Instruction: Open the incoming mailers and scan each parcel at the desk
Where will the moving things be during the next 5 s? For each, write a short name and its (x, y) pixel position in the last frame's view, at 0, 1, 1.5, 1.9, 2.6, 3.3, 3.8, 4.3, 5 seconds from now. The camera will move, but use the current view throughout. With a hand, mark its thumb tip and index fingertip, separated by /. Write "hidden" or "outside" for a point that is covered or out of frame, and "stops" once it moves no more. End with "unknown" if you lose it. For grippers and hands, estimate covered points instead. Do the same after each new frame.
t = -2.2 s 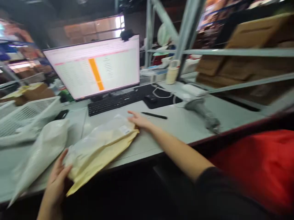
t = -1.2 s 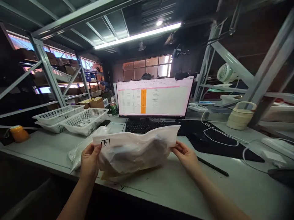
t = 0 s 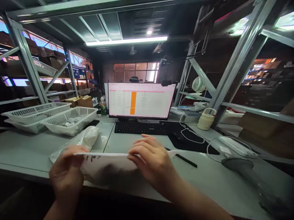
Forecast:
frosted zip bag with handwritten number: (115, 170) (109, 168) (110, 212) (112, 203) (114, 166) (134, 203) (133, 208) (143, 192) (133, 169)
left hand: (84, 151)/(83, 155) (67, 155)/(64, 164) unknown
right hand: (130, 153)/(131, 155) (132, 173)/(135, 165) outside unknown

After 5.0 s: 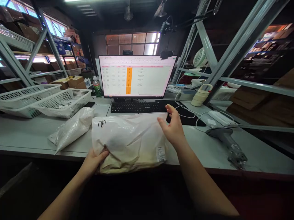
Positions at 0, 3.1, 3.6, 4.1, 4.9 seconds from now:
yellow sbeauty padded mailer: hidden hidden hidden (148, 114) (112, 146)

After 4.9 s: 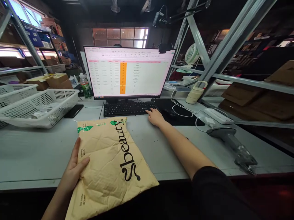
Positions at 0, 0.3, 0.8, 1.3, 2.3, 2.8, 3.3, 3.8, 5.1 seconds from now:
yellow sbeauty padded mailer: (109, 166) (112, 165) (111, 166) (110, 167) (106, 166) (104, 153) (116, 167) (113, 167) hidden
gray handheld barcode scanner: (231, 144) (231, 144) (231, 144) (231, 144) (231, 144) (213, 139) (183, 132) (109, 146) (156, 135)
left hand: (89, 153)/(79, 139) (88, 153)/(80, 139) (87, 154)/(81, 140) (90, 154)/(82, 141) (89, 157)/(83, 142) (82, 161)/(71, 144) (115, 204)/(116, 202) (124, 212)/(130, 201) unknown
right hand: (150, 116)/(147, 111) (148, 115)/(145, 111) (159, 113)/(157, 107) (159, 116)/(155, 112) (173, 129)/(173, 119) unknown

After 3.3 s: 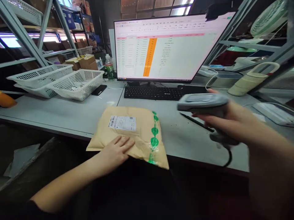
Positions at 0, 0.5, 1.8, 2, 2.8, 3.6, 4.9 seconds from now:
yellow sbeauty padded mailer: (131, 134) (129, 134) hidden hidden (103, 122) (113, 126) (131, 123)
gray handheld barcode scanner: (209, 111) (128, 112) (175, 119) stops
black pen-shaped cutter: (197, 122) hidden hidden hidden (194, 109) (134, 110) (145, 84)
left hand: (127, 156)/(128, 156) (134, 163)/(140, 159) unknown
right hand: (194, 113)/(200, 93) (131, 119)/(122, 98) (174, 102)/(171, 102) (173, 100)/(170, 99) (193, 116)/(194, 111) (129, 115)/(132, 113) (141, 92)/(147, 87)

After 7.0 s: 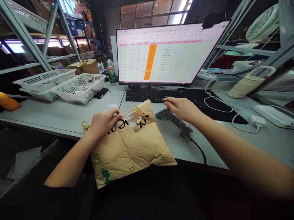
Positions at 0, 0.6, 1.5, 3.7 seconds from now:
yellow sbeauty padded mailer: (129, 145) (130, 148) (127, 154) (65, 120)
frosted zip bag with yellow garment: hidden hidden (133, 133) (141, 117)
black pen-shaped cutter: (166, 101) (216, 129) stops
left hand: (121, 115)/(118, 115) (122, 118)/(120, 120) (121, 141)/(110, 142) (41, 127)/(41, 131)
right hand: (165, 104)/(162, 102) (150, 125)/(140, 123) (161, 126)/(156, 127) (169, 112)/(162, 102)

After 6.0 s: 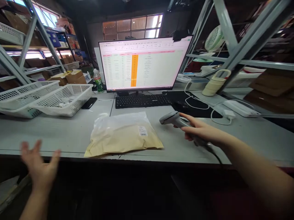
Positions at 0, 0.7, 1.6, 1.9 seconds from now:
gray handheld barcode scanner: (181, 124) (175, 127) stops
left hand: (72, 148)/(57, 134) (124, 155)/(127, 141) stops
right hand: (179, 128)/(177, 113) (164, 107)/(159, 102) (160, 107)/(155, 103) (161, 108)/(155, 104)

